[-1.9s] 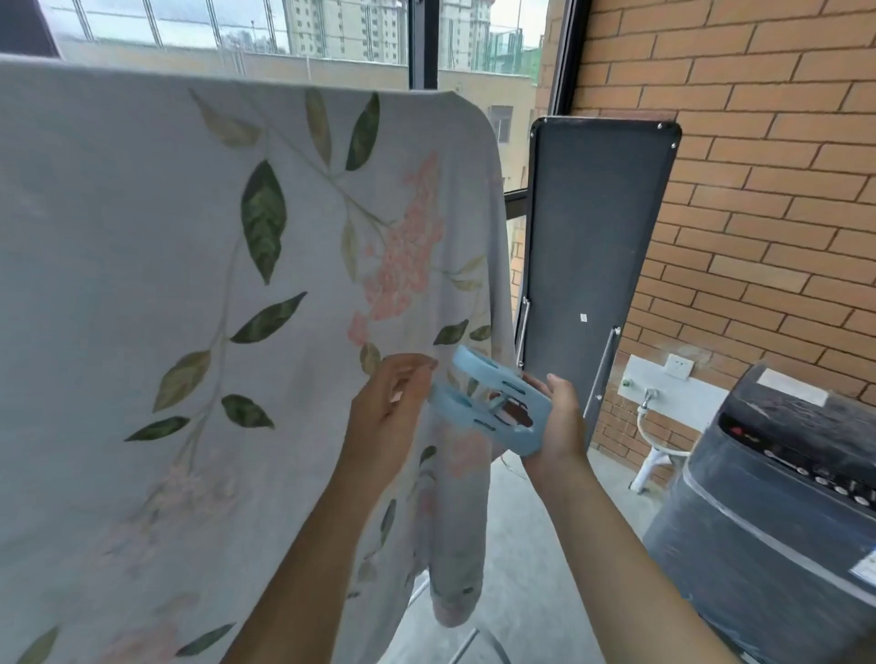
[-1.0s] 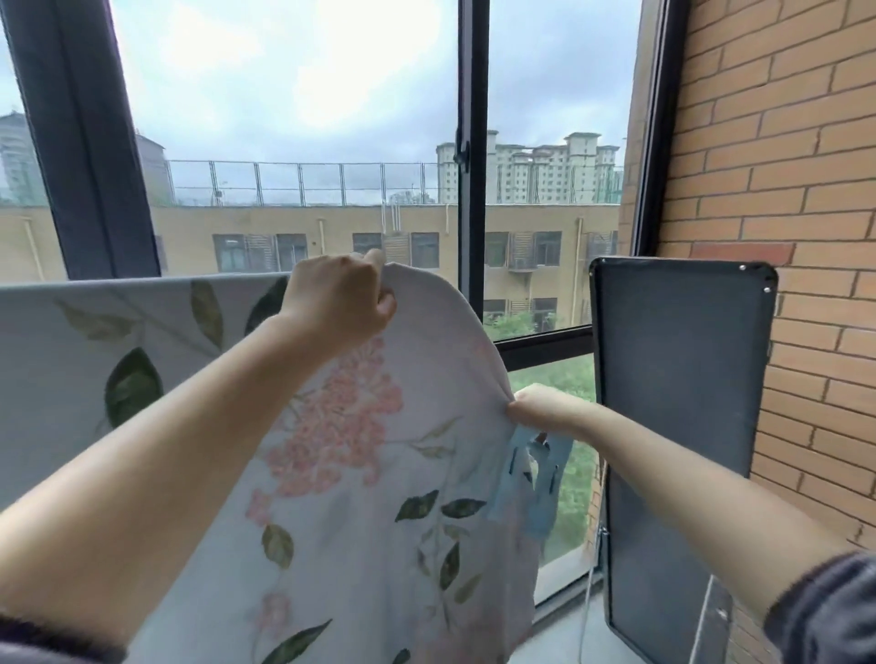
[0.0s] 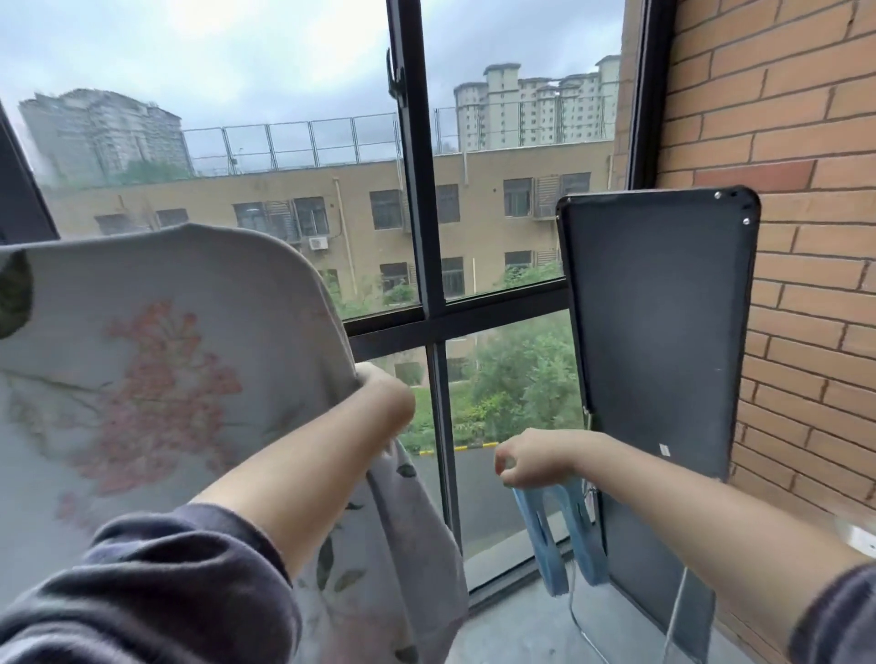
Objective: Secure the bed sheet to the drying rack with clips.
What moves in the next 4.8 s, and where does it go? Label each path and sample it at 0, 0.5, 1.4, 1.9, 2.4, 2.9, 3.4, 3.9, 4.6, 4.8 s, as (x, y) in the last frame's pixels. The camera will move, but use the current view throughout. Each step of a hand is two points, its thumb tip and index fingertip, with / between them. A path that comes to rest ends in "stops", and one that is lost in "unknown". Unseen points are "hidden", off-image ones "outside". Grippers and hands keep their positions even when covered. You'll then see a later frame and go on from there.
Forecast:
large light blue clip: (560, 524) (566, 531) (624, 540) (652, 413) (684, 408) (681, 392) (646, 337) (589, 289) (85, 127) outside
floral bed sheet: (192, 431) (197, 457) (284, 442) (388, 409) (388, 408) (387, 405) (364, 407) (256, 427) (43, 455) (14, 462)
left hand: (381, 437)/(369, 405) (438, 437)/(440, 434) (477, 393)/(479, 398) (603, 267)/(599, 278) (560, 306)/(532, 319) (587, 223)/(577, 235) (512, 245)/(492, 230) (317, 233)/(298, 245) outside outside
right hand: (504, 473)/(499, 471) (511, 487)/(491, 472) (563, 483)/(554, 481) (611, 347)/(604, 359) (640, 350)/(625, 368) (615, 320)/(608, 332) (614, 260)/(588, 272) (570, 197)/(548, 213) outside/(81, 40) outside

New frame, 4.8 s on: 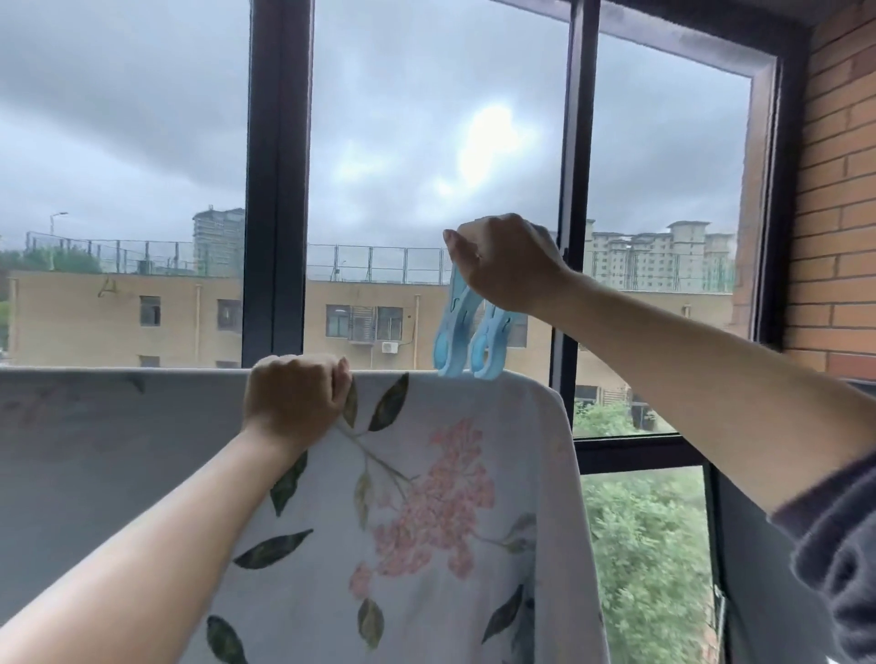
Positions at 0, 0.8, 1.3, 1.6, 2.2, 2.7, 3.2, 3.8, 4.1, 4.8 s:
large light blue clip: (478, 318) (459, 321) (450, 333) (449, 344) stops
floral bed sheet: (301, 518) (295, 516) (284, 514) (281, 512) (288, 520) (292, 529) (320, 557) (398, 593) (416, 598) (301, 637)
left hand: (340, 358)/(320, 397) (341, 354)/(321, 395) (340, 352)/(322, 392) (340, 354)/(318, 396) (333, 353)/(313, 395) (339, 351)/(315, 399) (367, 434)/(347, 380) (559, 572)/(537, 555) (583, 600)/(571, 559) outside
right hand: (449, 227)/(480, 268) (425, 229)/(449, 263) (411, 253)/(439, 284) (408, 276)/(442, 307) (510, 348)/(512, 393) (519, 352)/(522, 390) (540, 479)/(544, 490) (666, 519)/(645, 521) (666, 553)/(652, 547) outside

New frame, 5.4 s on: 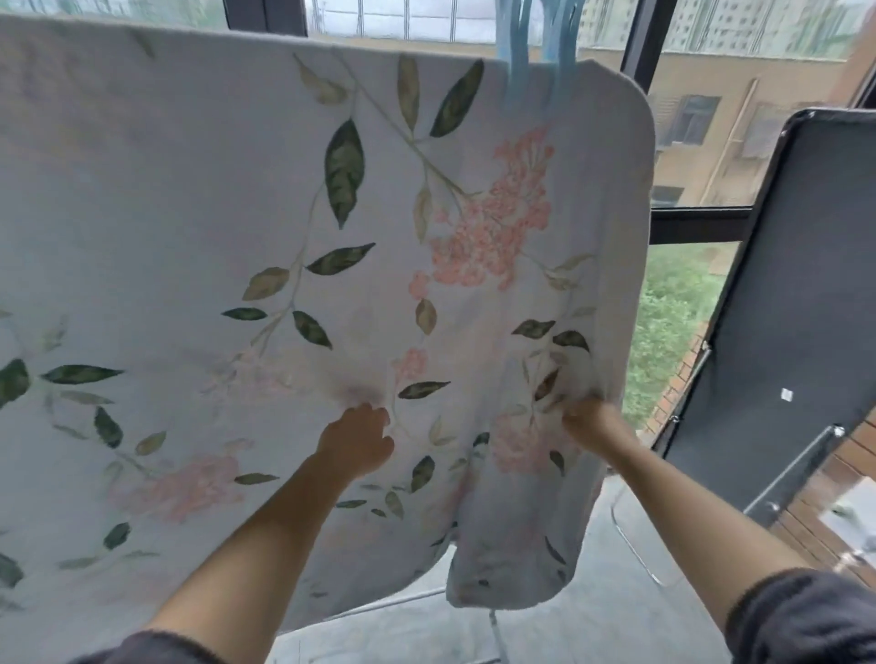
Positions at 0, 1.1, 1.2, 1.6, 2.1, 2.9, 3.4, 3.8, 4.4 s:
floral bed sheet: (315, 335) (463, 347) (463, 343) (424, 337) (386, 355) (253, 354) stops
left hand: (390, 428)/(388, 413) (577, 410)/(575, 416) (576, 407)/(576, 410) (565, 426)/(556, 423) (529, 458)/(531, 452) (208, 630)/(227, 606) outside outside outside
right hand: (570, 417)/(575, 422) (699, 362)/(689, 364) (695, 349)/(685, 349) (577, 369)/(562, 380) (603, 397)/(580, 389) (337, 557)/(308, 553) (71, 520)/(26, 523) outside outside

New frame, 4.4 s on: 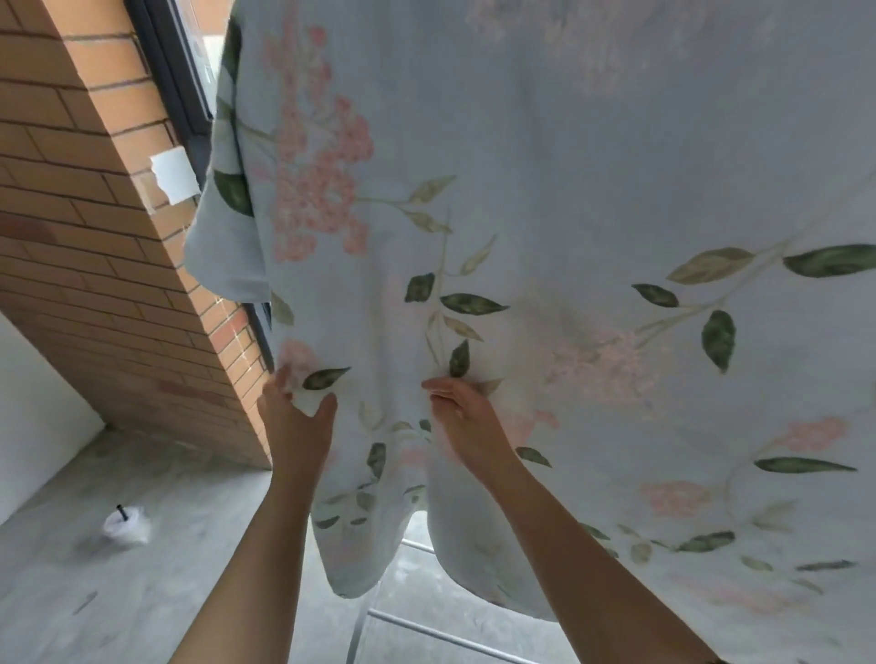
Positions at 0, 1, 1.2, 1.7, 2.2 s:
floral bed sheet: (561, 315) (482, 251) (506, 254) (504, 258) (525, 268)
left hand: (336, 391)/(291, 371) (306, 209)/(325, 208) (330, 294)/(346, 310) (324, 269)/(347, 287) (322, 283)/(335, 294)
right hand: (434, 404)/(420, 389) (321, 334)/(356, 318) (326, 337)/(356, 329) (329, 340)/(352, 334) (349, 357)/(368, 344)

